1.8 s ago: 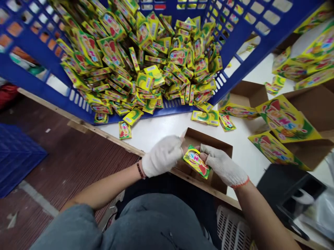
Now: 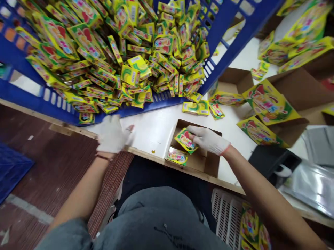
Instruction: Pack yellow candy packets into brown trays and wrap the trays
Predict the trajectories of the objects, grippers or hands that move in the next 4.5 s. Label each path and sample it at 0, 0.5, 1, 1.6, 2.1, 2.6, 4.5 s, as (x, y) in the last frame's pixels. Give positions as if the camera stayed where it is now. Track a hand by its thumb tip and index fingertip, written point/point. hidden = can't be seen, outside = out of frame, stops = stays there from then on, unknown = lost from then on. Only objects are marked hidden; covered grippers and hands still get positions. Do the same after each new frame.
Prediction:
brown cardboard tray: (195, 149) (195, 149) (195, 149) (195, 145) (190, 144) stops
yellow candy packet: (137, 128) (162, 128) (189, 132) (181, 129) stops
yellow candy packet: (190, 108) (190, 108) (190, 108) (190, 108) (194, 100) (206, 159) (192, 160)
yellow candy packet: (216, 110) (216, 110) (216, 110) (216, 110) (216, 110) (217, 103) (198, 147)
yellow candy packet: (203, 108) (203, 108) (203, 108) (203, 108) (203, 108) (203, 108) (204, 99)
left hand: (135, 128)/(124, 121) (154, 136)/(156, 120) (184, 137)/(187, 135) (180, 145)/(184, 137) (191, 126)/(193, 118) (200, 160)/(207, 148) (193, 158)/(193, 154)
right hand: (188, 137)/(187, 138) (182, 134)/(179, 134) (194, 133)/(188, 130) (198, 128)/(190, 127) (192, 107)/(189, 93) (214, 109)/(218, 102) (199, 107)/(203, 104)

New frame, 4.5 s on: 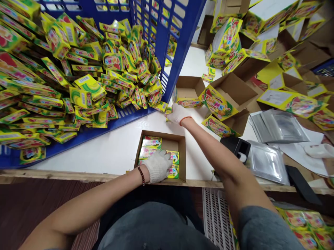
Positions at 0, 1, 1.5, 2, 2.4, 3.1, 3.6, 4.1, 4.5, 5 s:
yellow candy packet: (169, 110) (170, 148) (161, 149) (161, 151) (161, 154) stops
yellow candy packet: hidden hidden hidden hidden hidden hidden (131, 139) (158, 157) (147, 170) (145, 173)
yellow candy packet: hidden hidden hidden hidden hidden hidden hidden (126, 150) (123, 152) (137, 158)
yellow candy packet: hidden hidden hidden hidden hidden (96, 127) (102, 135) stops
left hand: (168, 170)/(169, 165) (163, 157)/(164, 157) (163, 161)/(159, 158) (174, 158)/(179, 147) (164, 147)/(166, 138) (96, 107)/(93, 97) (126, 149)/(131, 142) (129, 153)/(128, 139) (113, 157)/(120, 150) (122, 165)/(133, 160)
right hand: (166, 118)/(169, 113) (178, 141)/(175, 141) (173, 142)/(168, 140) (180, 156)/(182, 137) (182, 158)/(184, 141) (161, 154)/(158, 140) (136, 140)/(136, 129) (167, 158)/(162, 148) (157, 170)/(154, 171) (143, 159)/(142, 150)

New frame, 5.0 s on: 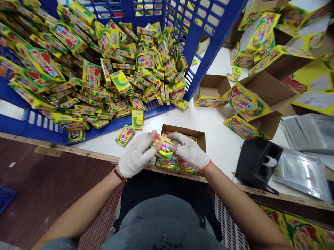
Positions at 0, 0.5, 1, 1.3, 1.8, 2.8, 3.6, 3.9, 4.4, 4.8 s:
yellow candy packet: hidden (147, 130) (174, 134) (169, 134) stops
yellow candy packet: (125, 135) (125, 135) (125, 135) (128, 134) (159, 136) (190, 163) stops
yellow candy packet: (137, 119) (137, 119) (137, 119) (137, 119) (137, 119) (140, 116) (167, 139) (184, 152) (183, 149) (188, 148)
left hand: (148, 149)/(160, 146) (147, 133)/(148, 127) (161, 141)/(166, 128) (133, 140)/(123, 128) (154, 144)/(154, 126) (148, 121)/(138, 111) (176, 137)/(174, 138) (183, 146)/(179, 147) (174, 150)/(174, 151) (180, 174)/(178, 173)
right hand: (169, 146)/(166, 138) (175, 146)/(173, 144) (177, 136)/(175, 132) (175, 136)/(171, 133) (179, 136)/(172, 135) (187, 160)/(185, 160) (186, 145)/(178, 141) (197, 140)/(189, 140) (189, 154)/(184, 145) (190, 149)/(185, 146)

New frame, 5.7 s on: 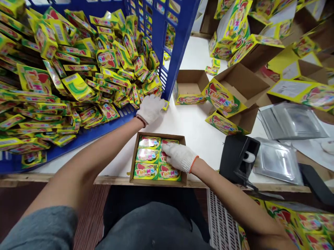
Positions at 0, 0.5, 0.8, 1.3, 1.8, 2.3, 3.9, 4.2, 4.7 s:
yellow candy packet: (164, 105) (170, 110) (174, 114) (170, 143) (168, 144) hidden (170, 146) stops
yellow candy packet: hidden hidden hidden hidden hidden hidden (146, 165) (144, 174) (142, 178)
bunch of yellow candy packets: hidden hidden hidden hidden hidden hidden (111, 138) (112, 146) (139, 147)
left hand: (161, 106)/(161, 104) (165, 104)/(165, 104) (167, 115)/(171, 111) (165, 140)/(167, 136) (157, 155)/(157, 151) (178, 172)/(181, 150) (114, 142)/(118, 133) (110, 147)/(124, 139) (149, 163)/(134, 133)
right hand: (166, 156)/(163, 152) (165, 158)/(162, 158) (186, 127)/(185, 121) (182, 148)/(175, 139) (177, 150)/(174, 145) (185, 149)/(182, 142) (155, 161)/(155, 154) (151, 171)/(152, 174) (128, 159)/(136, 142)

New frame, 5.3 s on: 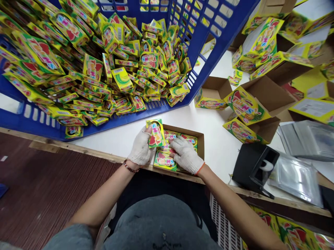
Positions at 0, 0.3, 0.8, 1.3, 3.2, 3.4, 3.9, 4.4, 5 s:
bunch of yellow candy packets: (156, 133) (162, 131) (156, 133) (157, 133) hidden (170, 132) hidden hidden hidden
yellow candy packet: hidden hidden (173, 138) (171, 144) (187, 149) (187, 149) (187, 149) hidden hidden
yellow candy packet: (179, 90) (179, 90) (179, 90) (179, 90) (178, 88) (178, 89) (190, 112) (184, 139) (184, 149)
bunch of yellow candy packets: hidden hidden hidden hidden hidden hidden (175, 110) (154, 125) (167, 132)
left hand: (154, 124)/(157, 128) (163, 126)/(161, 123) (157, 127)/(156, 127) (156, 128)/(156, 126) (181, 139)/(183, 137) (172, 109)/(170, 105) (185, 125)/(176, 110) (160, 133)/(155, 121) (174, 141)/(164, 126)
right hand: (171, 153)/(167, 147) (168, 149)/(169, 145) (181, 145)/(177, 146) (176, 142)/(170, 135) (178, 91)/(182, 92) (177, 92)/(179, 92) (189, 116)/(183, 112) (191, 145)/(185, 144) (189, 160)/(182, 147)

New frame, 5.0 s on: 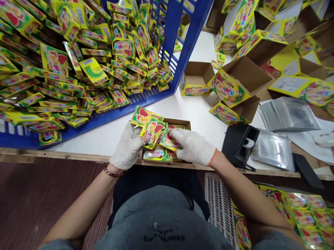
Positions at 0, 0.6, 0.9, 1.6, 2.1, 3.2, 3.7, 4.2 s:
yellow candy packet: (170, 141) (171, 149) (177, 155) stops
bunch of yellow candy packets: (149, 126) (157, 127) (160, 128) (151, 121) (154, 122) (158, 126) stops
left hand: (155, 134)/(146, 120) (162, 135)/(154, 122) (164, 135)/(158, 121) (152, 127)/(150, 121) (155, 129)/(150, 120) (167, 138)/(169, 136) (180, 138)/(188, 131) (184, 153)/(187, 135)
right hand: (177, 151)/(169, 139) (180, 154)/(179, 156) (170, 141)/(170, 137) (169, 138)/(166, 139) (178, 146)/(174, 140) (184, 121)/(180, 122) (192, 122)/(190, 112) (187, 145)/(188, 125)

